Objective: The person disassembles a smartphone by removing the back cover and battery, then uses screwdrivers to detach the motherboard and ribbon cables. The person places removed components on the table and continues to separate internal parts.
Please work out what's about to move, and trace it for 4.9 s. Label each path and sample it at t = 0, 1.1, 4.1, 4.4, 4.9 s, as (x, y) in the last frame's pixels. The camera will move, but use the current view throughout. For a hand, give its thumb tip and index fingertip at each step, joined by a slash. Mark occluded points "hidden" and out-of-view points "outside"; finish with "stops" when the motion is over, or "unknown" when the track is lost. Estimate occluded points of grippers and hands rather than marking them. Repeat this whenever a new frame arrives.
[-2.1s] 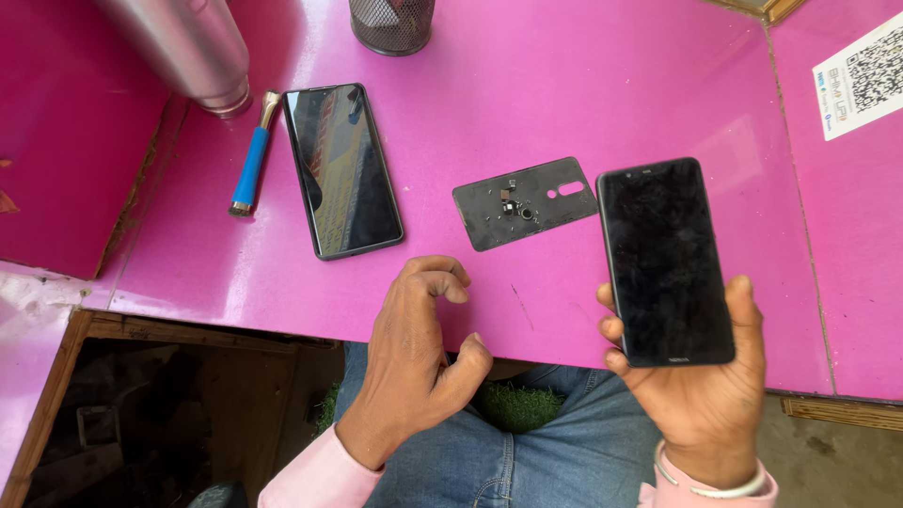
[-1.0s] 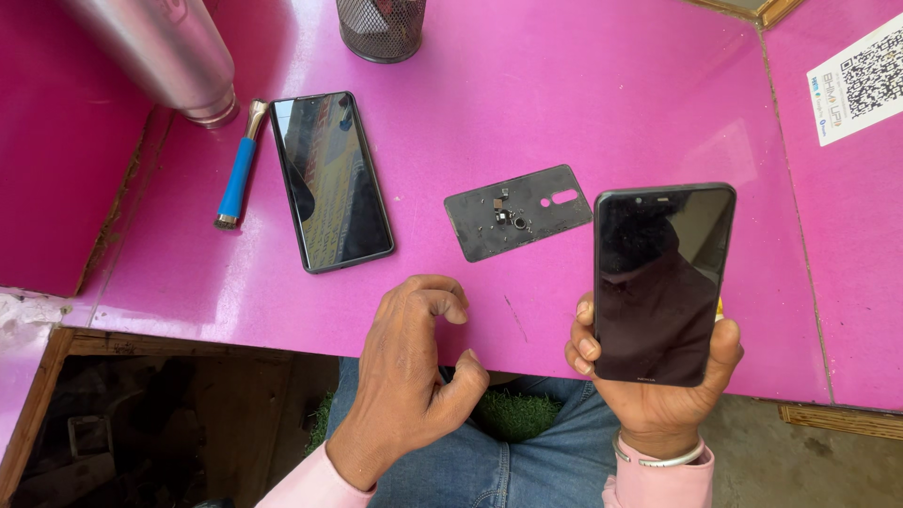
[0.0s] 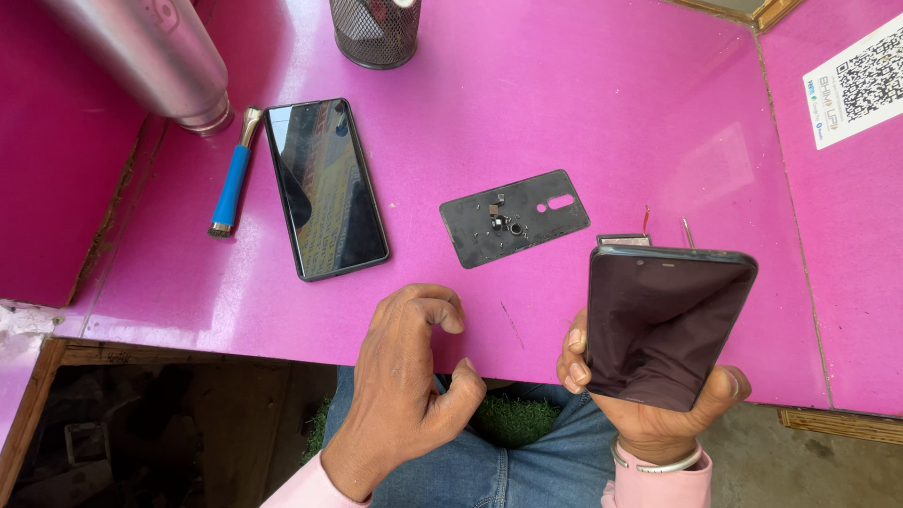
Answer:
black smartphone with its back removed: (660, 327) (549, 292) (504, 304) stops
flat grey phone battery: (624, 241) (624, 241) hidden (546, 488) (533, 495)
left hand: (462, 369)/(449, 324) (491, 368)/(486, 322) (473, 314)/(470, 272) stops
right hand: (745, 382)/(633, 275) (541, 373)/(569, 305) unknown

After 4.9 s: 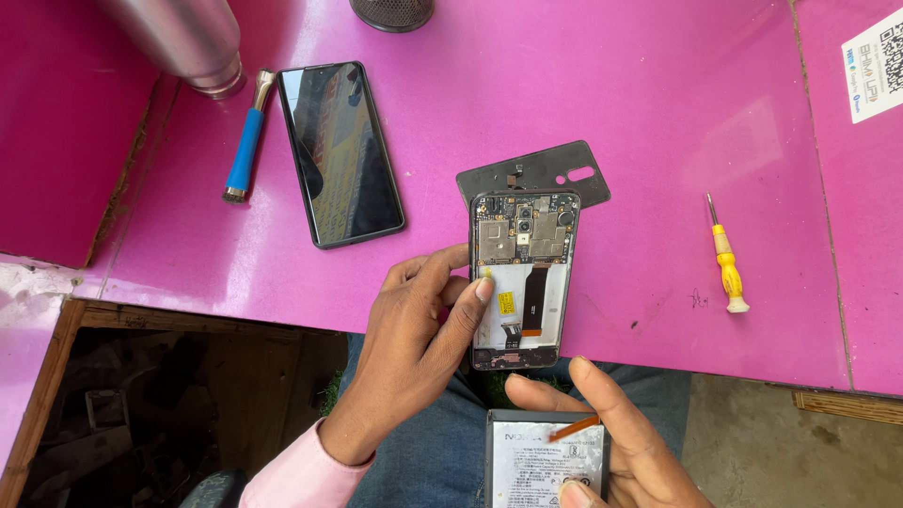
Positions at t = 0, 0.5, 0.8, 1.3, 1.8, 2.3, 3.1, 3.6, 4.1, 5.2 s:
black smartphone with its back removed: (521, 279) (522, 280) (523, 281) (524, 281) (522, 282) (521, 284) (527, 290) (529, 294) (528, 315) (516, 339)
flat grey phone battery: (547, 466) (549, 465) (547, 466) (547, 466) (617, 401) (634, 289) stops
left hand: (489, 287)/(488, 249) (489, 288)/(490, 248) (489, 288)/(488, 249) (491, 287)/(489, 249) (489, 287)/(488, 248) (489, 289)/(487, 250) (493, 291)/(494, 254) (495, 297)/(493, 254) (504, 316)/(468, 212) (496, 315)/(466, 266)
right hand: (567, 478)/(578, 365) (566, 478)/(577, 365) (566, 479)/(575, 367) (564, 484)/(572, 371) (627, 412)/(655, 315) (633, 311)/(662, 269) (541, 322)/(555, 283) (547, 325)/(560, 298) (554, 334)/(562, 299) (536, 347)/(532, 320)

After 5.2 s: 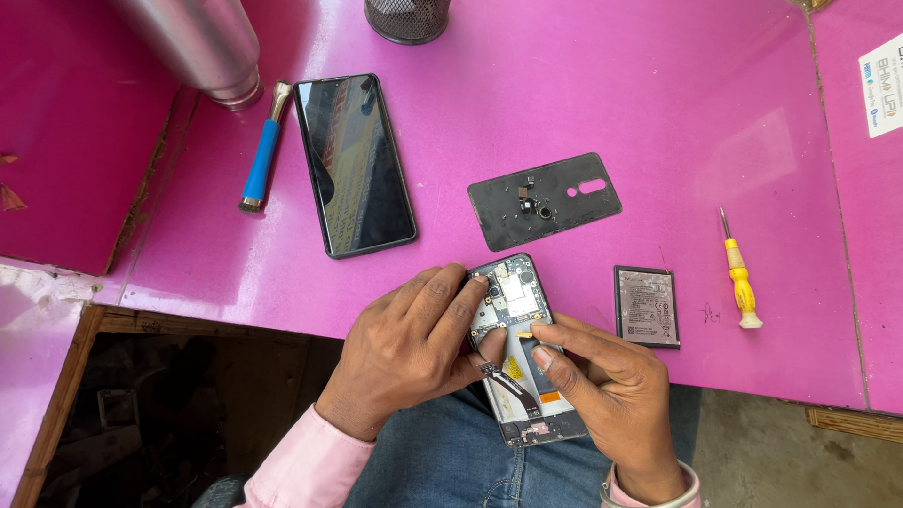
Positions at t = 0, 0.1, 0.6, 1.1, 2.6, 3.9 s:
black smartphone with its back removed: (525, 350) (525, 349) (536, 351) (537, 352) (470, 254) (477, 254)
left hand: (505, 325)/(476, 276) (505, 323)/(477, 274) (505, 348)/(474, 270) (458, 405)/(510, 278) (493, 305)/(439, 206) (506, 290)/(444, 202)
right hand: (545, 358)/(541, 331) (544, 357)/(542, 329) (548, 371)/(571, 361) (548, 370)/(561, 351) (508, 343)/(517, 311) (504, 351)/(567, 289)

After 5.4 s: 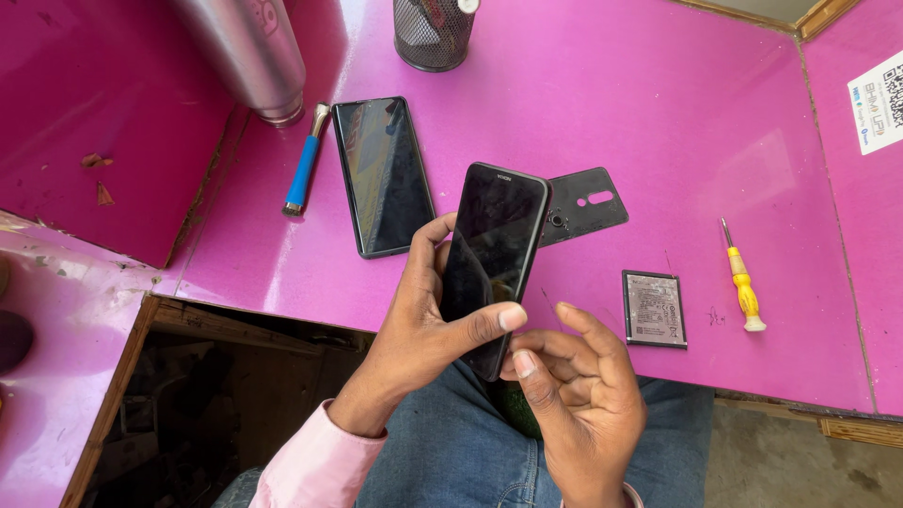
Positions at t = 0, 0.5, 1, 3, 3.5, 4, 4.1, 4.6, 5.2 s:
black smartphone with its back removed: (490, 265) (535, 293) (573, 285) hidden (545, 243) (527, 273) (524, 277) (570, 419) (525, 379)
metal SIM ejector pin: hidden hidden hidden hidden hidden hidden hidden (432, 388) (511, 389)
left hand: (515, 313)/(471, 216) (516, 339)/(540, 258) (540, 301)/(569, 280) outside outside outside (190, 466)/(149, 424) (417, 380)/(435, 382) (503, 391)/(506, 393)
right hand: (527, 356)/(565, 304) (577, 322)/(641, 265) (627, 269)/(629, 252) unknown

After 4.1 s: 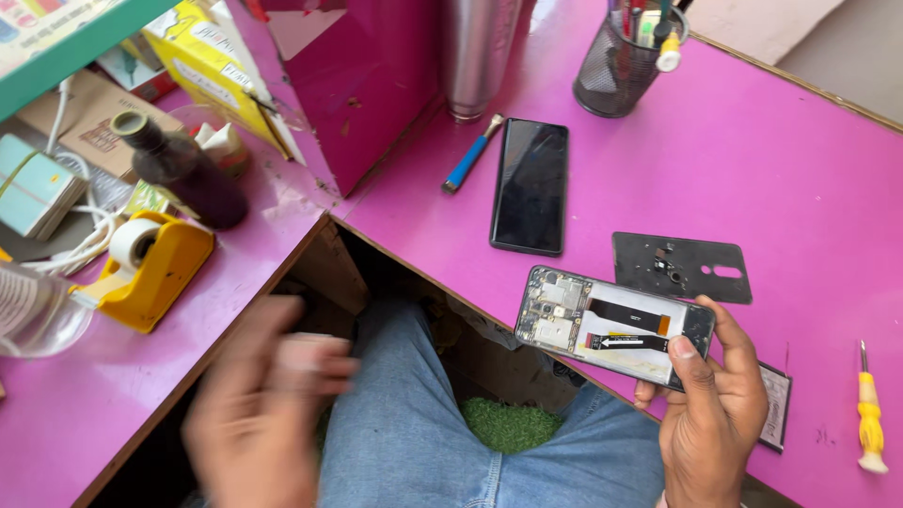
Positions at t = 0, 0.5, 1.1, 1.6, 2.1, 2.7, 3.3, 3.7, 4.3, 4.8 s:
black smartphone with its back removed: (614, 327) (615, 485) (586, 419) (574, 410) (538, 394) (542, 396) (578, 378) (570, 316) (606, 322) (611, 332)
metal SIM ejector pin: hidden (494, 390) (569, 422) (575, 452) (581, 480) (580, 491) (665, 468) (677, 464) (668, 408) (665, 395)
left hand: (295, 357)/(278, 314) (484, 376)/(498, 386) (562, 419)/(562, 425) (566, 414)/(564, 365) (558, 409)/(549, 336) (561, 415)/(551, 351) (518, 316)/(604, 326) (532, 270)/(612, 304) (616, 315)/(602, 284) (627, 334)/(606, 283)
right hand: (683, 346)/(699, 304) (692, 478)/(703, 421) (619, 459)/(640, 436) (590, 460)/(616, 423) (586, 497)/(606, 472) (588, 499)/(615, 490) (674, 482)/(699, 474) (678, 473)/(707, 461) (666, 420)/(692, 407) (669, 406)/(699, 393)

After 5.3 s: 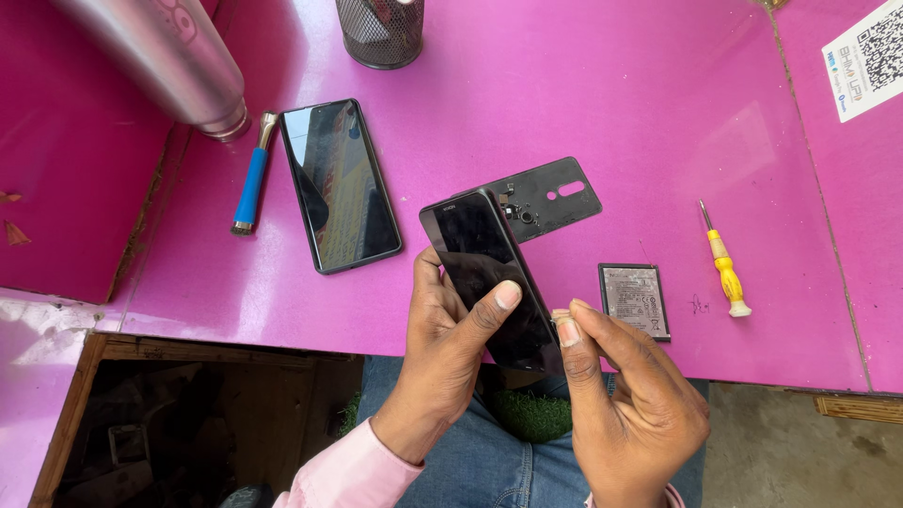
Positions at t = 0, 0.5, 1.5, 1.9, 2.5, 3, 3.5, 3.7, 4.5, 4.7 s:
black smartphone with its back removed: (494, 282) (487, 285) (503, 284) (508, 290) (503, 286) (500, 283) (480, 292) (512, 325) (519, 296) (499, 321)
metal SIM ejector pin: (562, 316) (581, 208) hidden hidden hidden hidden (542, 199) stops
small black SIM tray: hidden hidden hidden (558, 333) (559, 333) (589, 316) (566, 203) stops
left hand: (509, 290)/(473, 239) (499, 292)/(465, 235) (514, 301)/(470, 225) (517, 306)/(479, 232) (513, 296)/(470, 224) (511, 294)/(473, 226) (482, 298)/(499, 254) (496, 305)/(540, 278) (399, 238)/(539, 250) (449, 261)/(537, 273)
right hand: (569, 326)/(583, 302) (591, 215)/(605, 203) (565, 337)/(557, 306) (562, 340)/(559, 313) (578, 329)/(564, 316) (604, 316)/(596, 298) (593, 237)/(624, 179) (554, 309)/(557, 247) (572, 323)/(566, 320) (553, 366)/(548, 358)

